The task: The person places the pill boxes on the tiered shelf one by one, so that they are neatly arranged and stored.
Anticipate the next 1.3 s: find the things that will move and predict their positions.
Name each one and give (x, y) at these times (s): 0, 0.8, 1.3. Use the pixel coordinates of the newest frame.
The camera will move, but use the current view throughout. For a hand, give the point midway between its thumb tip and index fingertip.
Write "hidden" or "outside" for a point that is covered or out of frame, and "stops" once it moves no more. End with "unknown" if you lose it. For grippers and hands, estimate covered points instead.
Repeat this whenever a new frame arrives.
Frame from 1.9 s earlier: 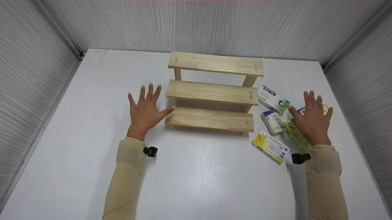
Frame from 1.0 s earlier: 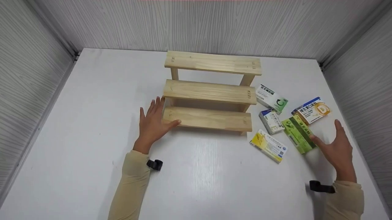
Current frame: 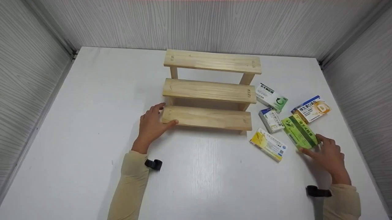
lime green pill box: (300, 132) (304, 130) (302, 109)
right hand: (306, 138) (313, 133) (313, 115)

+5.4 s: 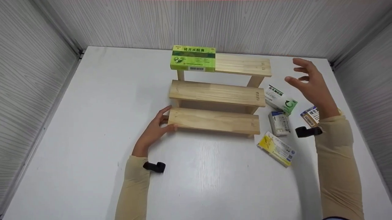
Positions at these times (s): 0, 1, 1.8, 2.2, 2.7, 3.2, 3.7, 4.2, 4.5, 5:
white pill box with green arrow: (281, 99) (281, 99) (281, 99) (282, 97) (292, 84) (299, 75) (300, 59) (278, 54) (262, 59) (251, 61)
right hand: (285, 66) (292, 99) (287, 105) (292, 99) (303, 90) (310, 82) (311, 71) (292, 61) (277, 62) (268, 59)

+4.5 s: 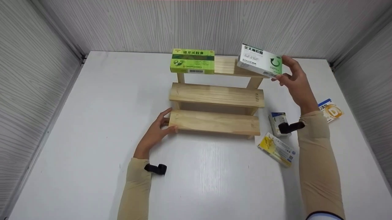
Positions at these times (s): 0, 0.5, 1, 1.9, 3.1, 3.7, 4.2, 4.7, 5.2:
white pill box with green arrow: (260, 61) (250, 62) (247, 63) (244, 65) stops
yellow and white pill box: (277, 149) (277, 149) (277, 149) (277, 149) (277, 149) (277, 149) (277, 150) (283, 148) (287, 145)
right hand: (276, 63) (266, 60) (263, 61) (265, 64) (295, 124) (283, 151) (281, 152) (290, 150) (296, 148)

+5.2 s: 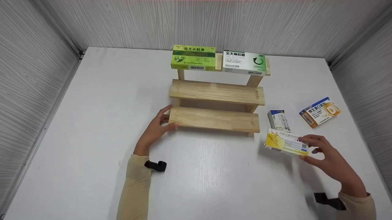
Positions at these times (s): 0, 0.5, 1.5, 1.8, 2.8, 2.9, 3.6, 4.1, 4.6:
yellow and white pill box: (287, 142) (271, 136) (229, 108) (215, 101) (196, 89) stops
right hand: (295, 145) (281, 137) (239, 108) (226, 100) (204, 88) (204, 89) (205, 89) (223, 91) (259, 102)

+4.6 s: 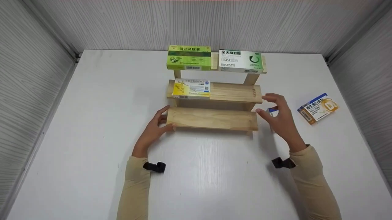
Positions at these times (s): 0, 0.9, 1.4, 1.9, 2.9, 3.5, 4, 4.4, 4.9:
small white and blue pill box: (273, 112) (273, 112) (278, 120) (277, 119) (283, 104) (261, 93) (245, 91) (237, 89) (236, 91)
right hand: (256, 101) (281, 119) (277, 122) (276, 120) (289, 105) (269, 92) (252, 89) (245, 87) (243, 88)

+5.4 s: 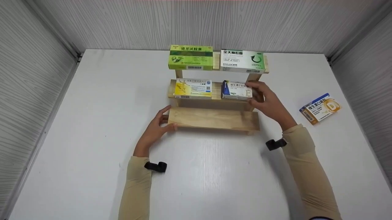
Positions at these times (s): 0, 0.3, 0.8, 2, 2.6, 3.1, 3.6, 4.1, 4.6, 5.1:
orange, white and blue vitamin D box: (320, 109) (320, 109) (320, 109) (318, 109) (318, 106) (316, 106) (314, 111) (299, 123) (271, 126) (237, 124)
right hand: (244, 89) (258, 89) (295, 95) (325, 107) (322, 110) (322, 110) (321, 116) (309, 128) (281, 130) (246, 127)

